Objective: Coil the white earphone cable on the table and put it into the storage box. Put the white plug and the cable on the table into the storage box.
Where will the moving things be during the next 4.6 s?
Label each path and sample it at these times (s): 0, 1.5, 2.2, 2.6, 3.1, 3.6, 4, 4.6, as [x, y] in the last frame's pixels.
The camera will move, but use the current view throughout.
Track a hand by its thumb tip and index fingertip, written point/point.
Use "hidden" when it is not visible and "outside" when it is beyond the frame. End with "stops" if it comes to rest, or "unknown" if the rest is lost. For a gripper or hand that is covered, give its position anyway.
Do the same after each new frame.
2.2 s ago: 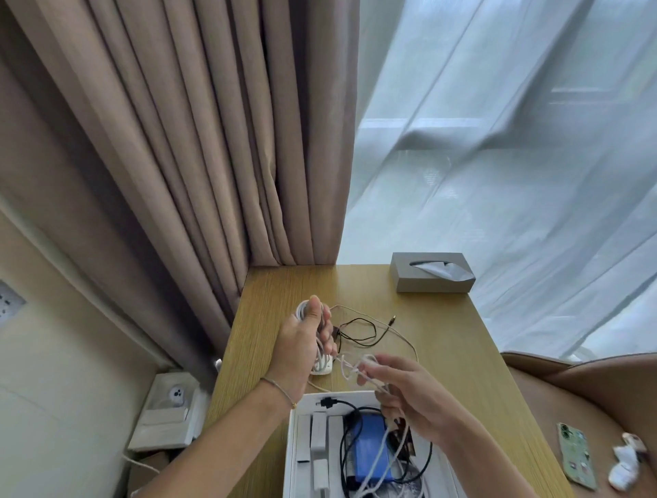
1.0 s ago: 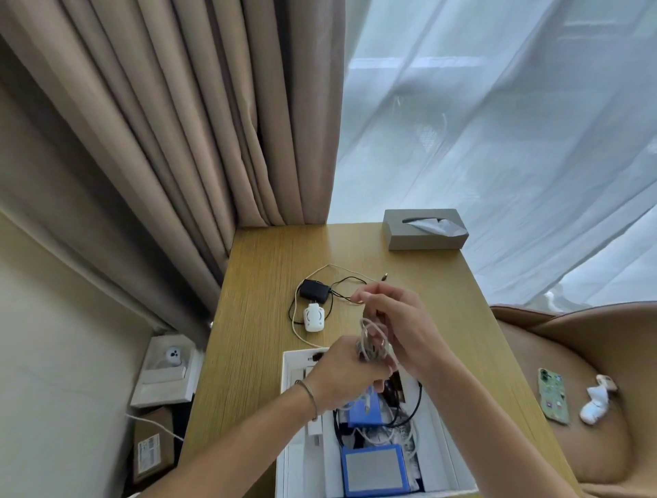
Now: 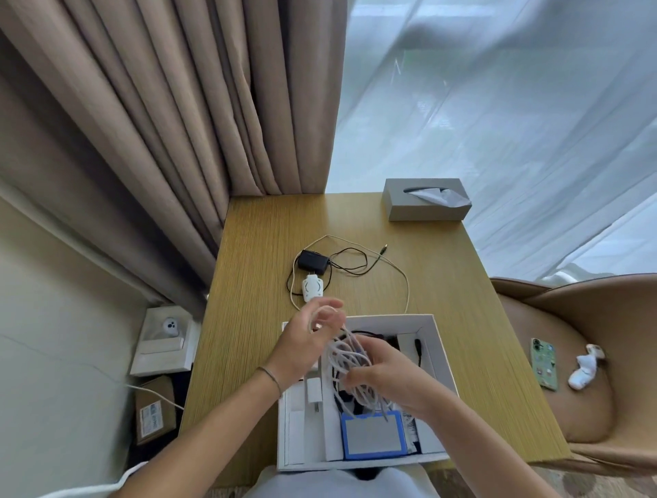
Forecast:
white earphone cable: [347, 359] [315, 394] [359, 376] stops
white plug: [312, 287] [312, 287] [317, 284] [321, 282] [330, 270] [310, 267] [320, 284] [315, 299]
cream charging cable: [331, 236] [331, 236] [331, 236] [331, 236] [331, 236] [329, 235] [320, 241] [314, 225]
left hand: [344, 310]/[344, 307] [288, 343]/[285, 319] [309, 282]/[311, 273] [328, 291]/[315, 275] [337, 270]/[329, 259] [317, 251]/[314, 259] [333, 277]/[324, 269] [326, 286]/[315, 280]
right hand: [340, 383]/[329, 358] [299, 395]/[334, 403] [381, 300]/[365, 299] [410, 284]/[397, 283] [388, 256]/[376, 258] [338, 236]/[337, 226] [324, 237]/[325, 237] [322, 226]/[322, 240]

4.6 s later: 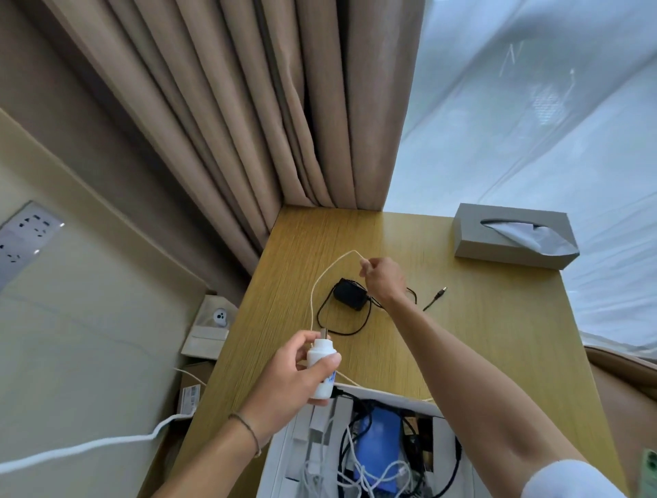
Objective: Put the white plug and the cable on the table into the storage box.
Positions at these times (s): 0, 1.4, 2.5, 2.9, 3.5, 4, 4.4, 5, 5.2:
white plug: [321, 367] [363, 485] stops
cream charging cable: [357, 253] [406, 335] [388, 300] [350, 274] [359, 415] [336, 441] [335, 426] [332, 431] [333, 425]
left hand: [337, 355]/[329, 339] [350, 420]/[362, 394] [365, 353]/[344, 293] [307, 246]/[350, 271] [384, 456]/[374, 440] [332, 448]/[311, 483] [332, 471]/[322, 420] outside/[332, 450] outside/[338, 442]
right hand: [363, 258]/[362, 273] [418, 344]/[411, 351] [406, 298]/[394, 336] [360, 341]/[346, 386] [364, 434]/[372, 469] [399, 455]/[385, 448] [395, 473]/[380, 464] [401, 452]/[380, 449] [394, 415]/[375, 420]

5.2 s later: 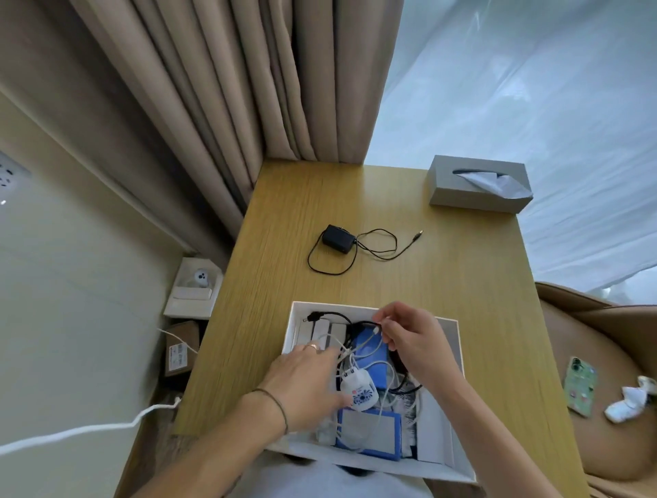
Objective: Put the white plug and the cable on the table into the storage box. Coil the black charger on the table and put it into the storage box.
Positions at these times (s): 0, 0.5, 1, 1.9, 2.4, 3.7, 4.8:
black charger with cord: [338, 238] [338, 238] [345, 238] [345, 232] [306, 211] [308, 236] [316, 238]
left hand: [352, 391]/[341, 349] [347, 248]/[351, 246] [329, 247]/[345, 226] [348, 250]/[341, 230] [310, 194]/[315, 207] [271, 138]/[263, 169] [295, 156]/[289, 189]
right hand: [388, 322]/[373, 325] [387, 240]/[385, 225] [382, 248]/[373, 239] [381, 223]/[370, 217] [389, 230]/[362, 225] [332, 252]/[326, 269] [273, 289]/[266, 312]

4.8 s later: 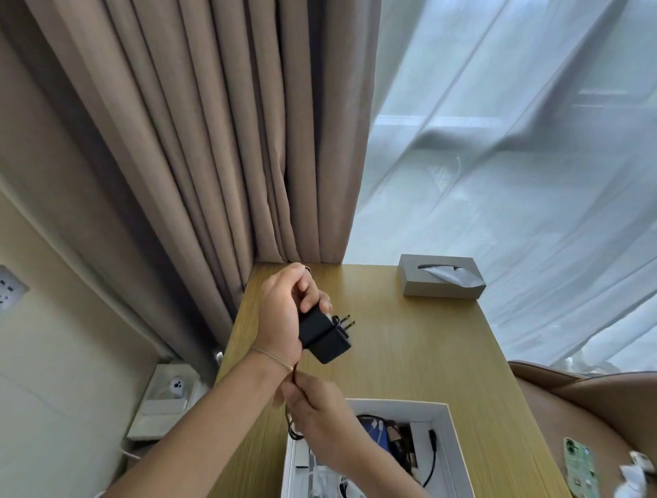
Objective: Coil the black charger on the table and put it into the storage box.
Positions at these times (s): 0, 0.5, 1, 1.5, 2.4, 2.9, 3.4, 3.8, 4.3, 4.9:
black charger with cord: [323, 334] [307, 374] [317, 366] [316, 328] [302, 391] [309, 358] [323, 403] [335, 419] [391, 453] [411, 461]
left hand: [307, 272]/[303, 296] [343, 308]/[324, 328] [321, 284]/[305, 303] [285, 283]/[284, 297] [318, 317]/[303, 336] [291, 310]/[290, 326] [321, 327]/[310, 349] [338, 343]/[318, 369] [317, 379]/[324, 392] [299, 416]/[310, 418]
right hand: [286, 383]/[281, 407] [329, 367]/[332, 378] [338, 357]/[341, 371] [315, 397]/[294, 387] [370, 339]/[374, 352] [297, 397]/[294, 418] [333, 372]/[334, 381] [337, 385]/[307, 399] [392, 435]/[376, 429] [397, 457]/[421, 467]

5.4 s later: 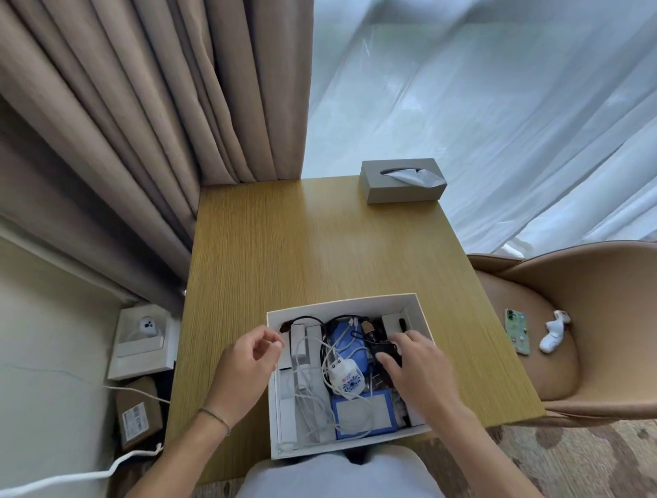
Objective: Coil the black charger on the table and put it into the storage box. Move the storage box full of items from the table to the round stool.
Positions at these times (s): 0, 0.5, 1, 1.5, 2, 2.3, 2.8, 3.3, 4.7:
white earphone cable: [339, 355] [339, 355] [351, 328] [352, 308] [388, 368] [454, 479] outside hidden hidden
white plug: [347, 378] [347, 378] [360, 349] [355, 332] [378, 399] outside outside hidden hidden
black charger with cord: [385, 354] [390, 362] [398, 338] [403, 331] [438, 420] outside outside hidden hidden
white storage box: [354, 376] [367, 367] [389, 328] [375, 321] [397, 423] outside hidden hidden hidden
left hand: [278, 343]/[283, 352] [283, 367]/[263, 392] [280, 346]/[277, 361] [278, 307]/[265, 321] [308, 330]/[288, 339] [370, 387]/[347, 400] outside unknown
right hand: [377, 350]/[389, 339] [421, 346]/[445, 366] [432, 321]/[452, 341] [449, 321]/[464, 349] [505, 443]/[520, 487] outside unknown

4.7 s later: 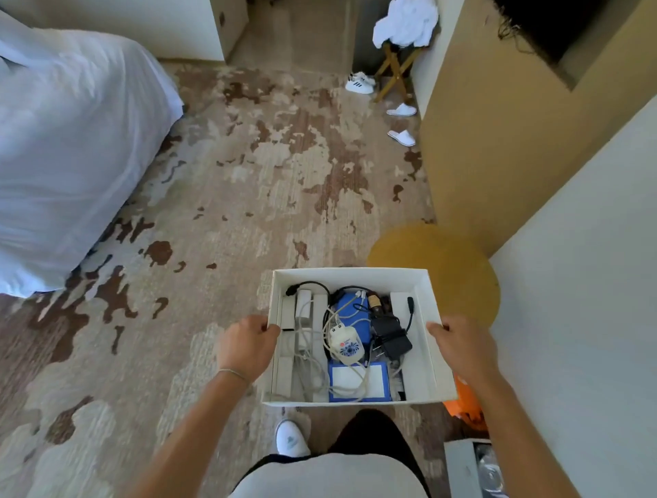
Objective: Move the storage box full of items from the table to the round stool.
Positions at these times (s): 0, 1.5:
white earphone cable: [342, 321] [439, 257]
white plug: [346, 344] [444, 268]
black charger with cord: [391, 337] [466, 264]
white storage box: [356, 337] [447, 265]
left hand: [268, 330]/[261, 345] [399, 263]/[400, 267]
right hand: [431, 324]/[451, 342] [487, 265]/[497, 269]

